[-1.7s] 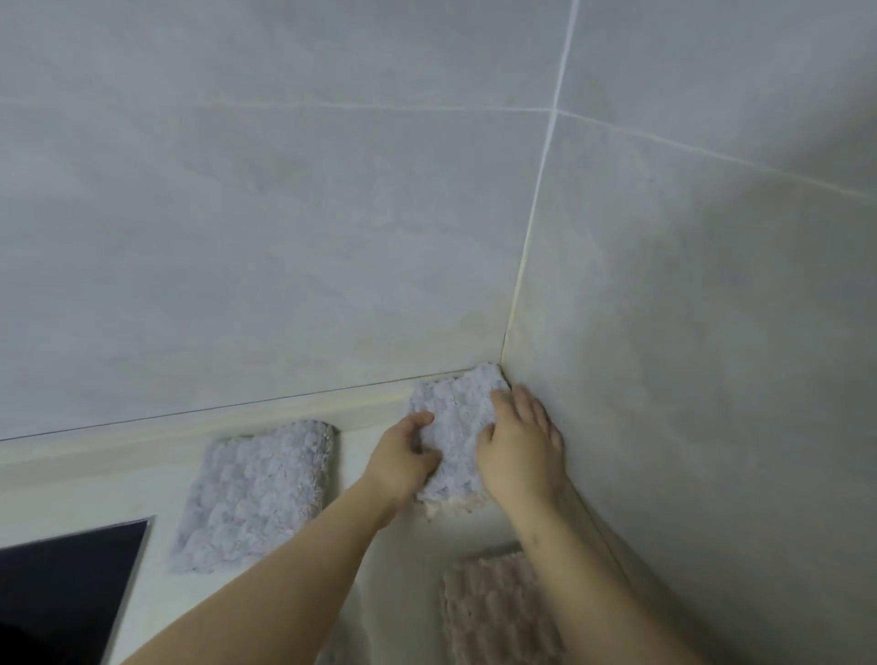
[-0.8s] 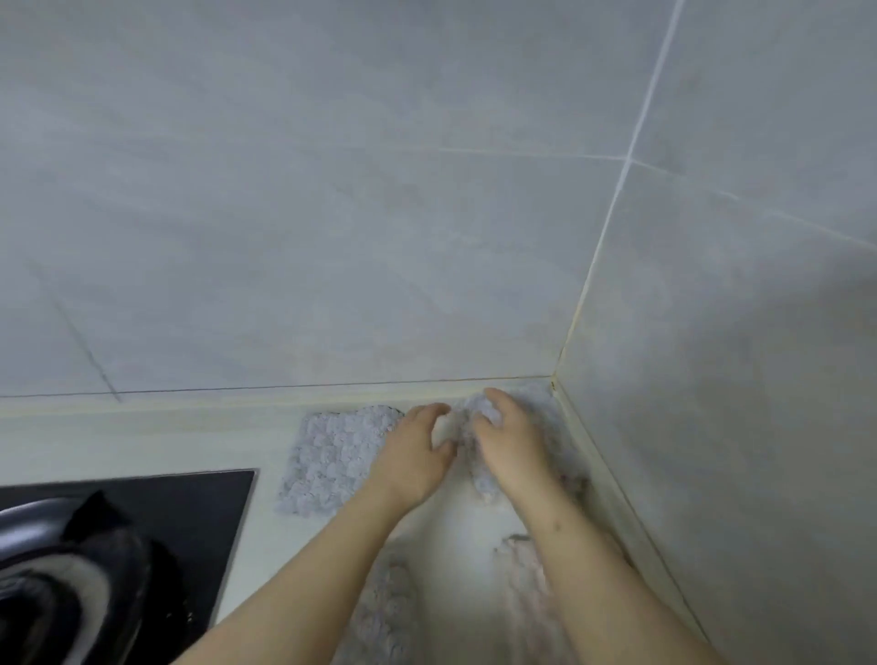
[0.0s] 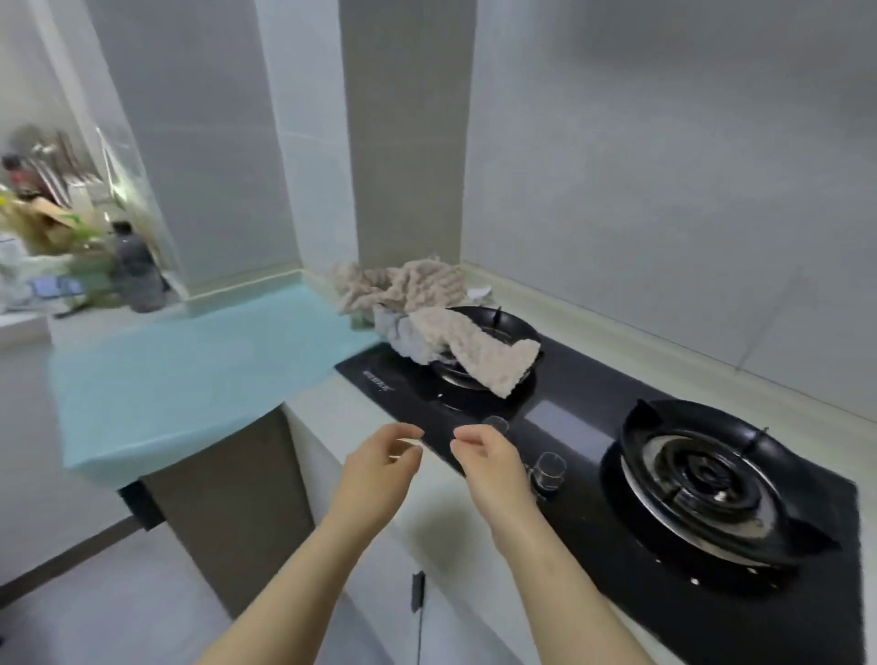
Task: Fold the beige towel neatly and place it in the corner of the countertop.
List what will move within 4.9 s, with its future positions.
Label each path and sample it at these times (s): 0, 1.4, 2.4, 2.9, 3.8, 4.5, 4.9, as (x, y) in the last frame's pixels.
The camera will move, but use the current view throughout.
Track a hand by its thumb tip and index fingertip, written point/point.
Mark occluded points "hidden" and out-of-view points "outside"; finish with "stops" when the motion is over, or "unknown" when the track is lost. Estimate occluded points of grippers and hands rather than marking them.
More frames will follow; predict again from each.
beige textured towel: (359, 288) (358, 287) (243, 290) (232, 297) (171, 288) (127, 308) (154, 309)
gray textured towel: (401, 333) (397, 331) (271, 329) stops
beige textured towel: (477, 350) (483, 349) (338, 325) (335, 336) stops
left hand: (422, 445)/(434, 433) (366, 306)/(366, 300) (228, 314)/(227, 289) (195, 315)/(206, 299) (164, 290)/(170, 297) (123, 336)/(128, 334) (134, 330)/(152, 322)
right hand: (458, 440)/(451, 427) (413, 325)/(414, 316) (273, 325)/(274, 318) (210, 337)/(213, 330) (191, 349)/(202, 337) (129, 361)/(154, 349) (159, 332)/(175, 317)

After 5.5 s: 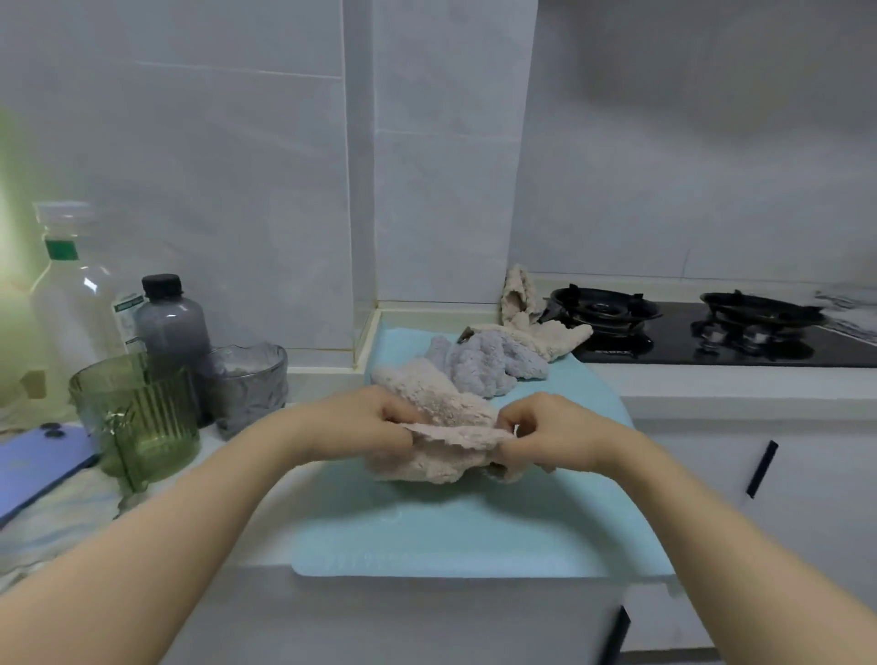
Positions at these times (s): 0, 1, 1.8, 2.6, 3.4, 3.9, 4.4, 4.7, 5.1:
beige textured towel: (436, 425) (459, 481) (462, 433) (466, 426) (468, 419) (470, 419) (479, 464) (490, 501) (477, 467)
left hand: (423, 444)/(423, 461) (374, 413)/(391, 407) (387, 352)/(399, 329) (452, 525)/(446, 467) (403, 463)/(399, 419) (368, 454)/(377, 444) (367, 469)/(374, 468) (362, 468)/(368, 471) (381, 397)/(383, 405)
right hand: (484, 457)/(505, 455) (540, 410)/(547, 423) (541, 358)/(538, 341) (484, 495)/(496, 457) (533, 458)/(544, 451) (594, 447)/(578, 431) (612, 481)/(610, 485) (616, 494)/(618, 502) (579, 421)/(585, 431)

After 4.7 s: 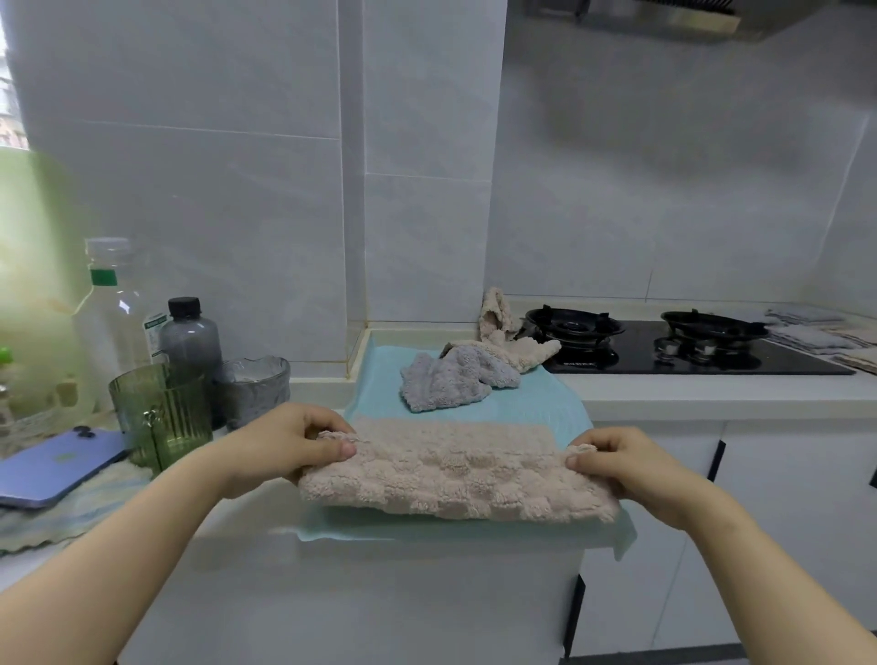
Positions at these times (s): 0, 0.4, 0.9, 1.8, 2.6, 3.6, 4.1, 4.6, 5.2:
beige textured towel: (459, 473) (453, 455) (445, 459) (447, 460) (457, 447) (455, 439) (456, 431) (420, 431) (396, 434)
left hand: (356, 448)/(360, 451) (371, 398)/(373, 404) (366, 408)/(369, 410) (371, 406)/(370, 413) (385, 395)/(378, 395) (464, 447)/(457, 421) (409, 378)/(411, 378) (403, 414)/(409, 385) (376, 414)/(376, 388)
right hand: (561, 466)/(561, 471) (538, 416)/(541, 422) (536, 423)/(529, 429) (535, 413)/(532, 416) (538, 397)/(537, 400) (532, 435)/(557, 429) (501, 385)/(506, 382) (448, 376)/(446, 391) (423, 386)/(417, 377)

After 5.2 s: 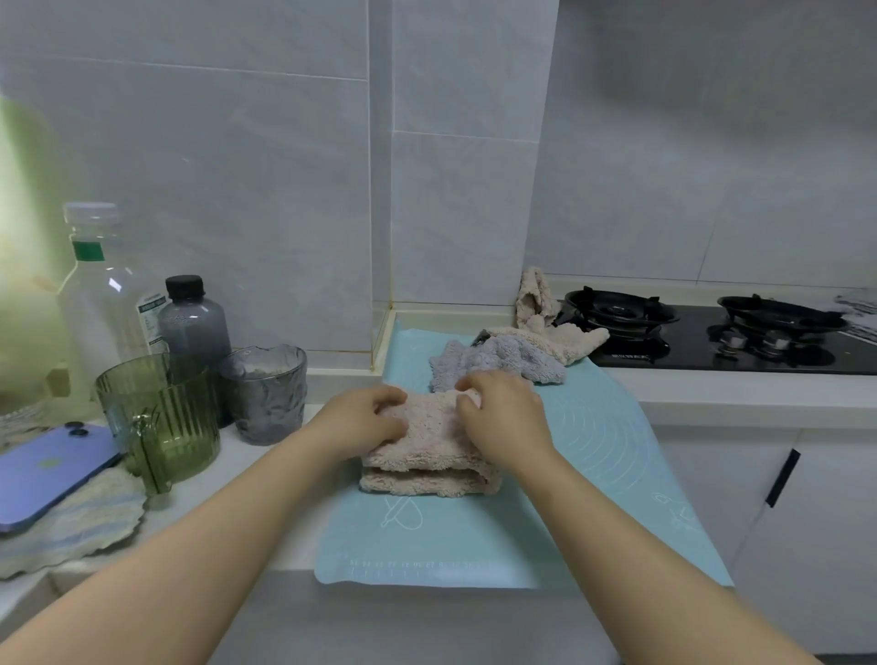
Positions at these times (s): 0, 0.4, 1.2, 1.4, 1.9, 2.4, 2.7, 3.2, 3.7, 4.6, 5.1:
beige textured towel: (430, 443) (435, 446) (440, 447) (440, 446) (434, 431) (548, 362) (762, 385) outside outside outside (873, 266)
left hand: (406, 419)/(406, 387) (423, 428)/(418, 403) (416, 423)/(395, 399) (416, 426)/(392, 401) (418, 440)/(363, 427) (523, 363)/(514, 364) (744, 354)/(690, 351) outside outside outside (840, 278)/(840, 266)
right hand: (464, 388)/(455, 376) (453, 424)/(457, 409) (460, 424)/(494, 422) (461, 430)/(485, 433) (457, 432)/(478, 435) (574, 373)/(579, 376) (818, 386)/(805, 395) outside outside outside (871, 276)/(862, 274)

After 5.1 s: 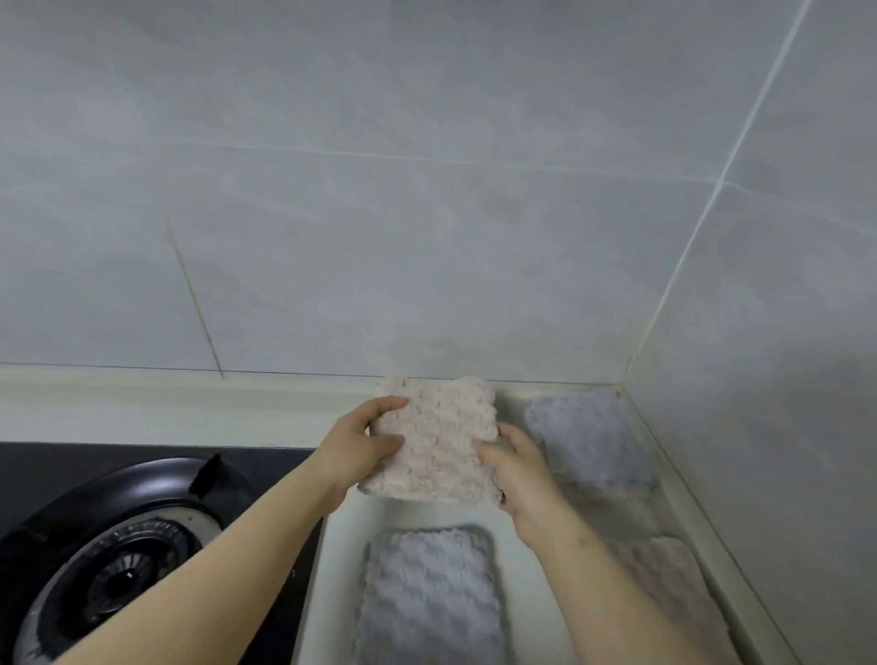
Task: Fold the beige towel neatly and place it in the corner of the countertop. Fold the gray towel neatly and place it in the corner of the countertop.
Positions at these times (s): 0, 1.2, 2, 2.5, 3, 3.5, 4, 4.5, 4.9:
left hand: (398, 437)/(411, 404) (410, 439)/(407, 410) (58, 576)/(78, 526) unknown
right hand: (472, 437)/(472, 419) (438, 435)/(445, 408) (144, 548)/(125, 544) unknown

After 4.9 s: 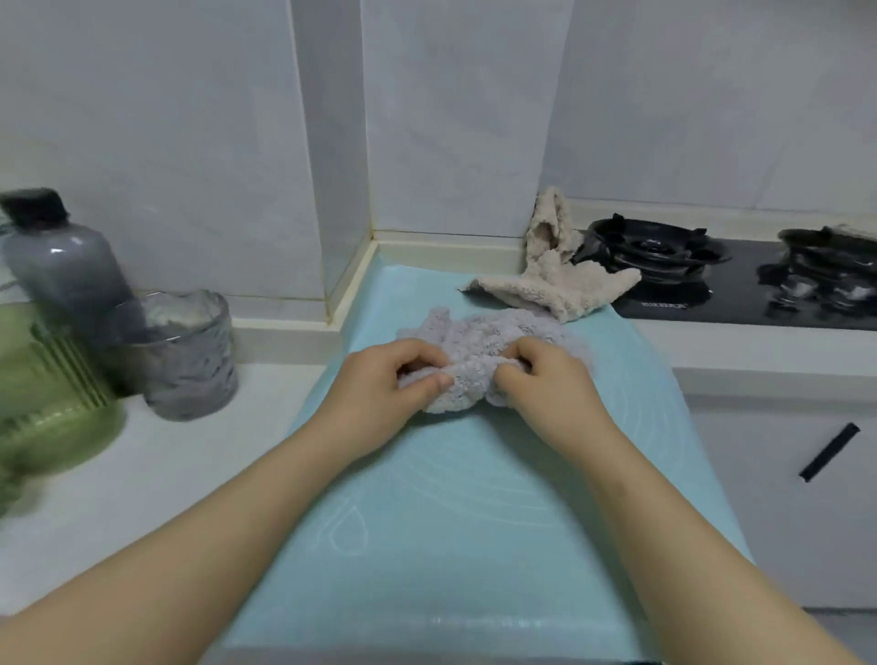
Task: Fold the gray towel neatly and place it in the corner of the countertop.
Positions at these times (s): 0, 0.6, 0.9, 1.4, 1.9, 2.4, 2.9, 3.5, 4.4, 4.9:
gray textured towel: (482, 357) (481, 448) (471, 445) (461, 434) (458, 424) (454, 429) (467, 439) (471, 400) (470, 375) (471, 376)
left hand: (450, 381)/(451, 375) (412, 393)/(412, 384) (412, 394)/(409, 383) (382, 333)/(394, 330) (432, 417)/(429, 401) (427, 411)/(427, 414) (359, 368)/(368, 360) (372, 281)/(376, 284) (425, 445)/(422, 397) (364, 439)/(383, 414)
right hand: (501, 371)/(503, 382) (571, 418)/(580, 427) (504, 399)/(523, 365) (505, 402)/(514, 354) (500, 408)/(531, 348) (559, 365)/(541, 334) (523, 405)/(541, 405) (586, 325)/(587, 324) (466, 467)/(475, 408) (497, 425)/(509, 426)

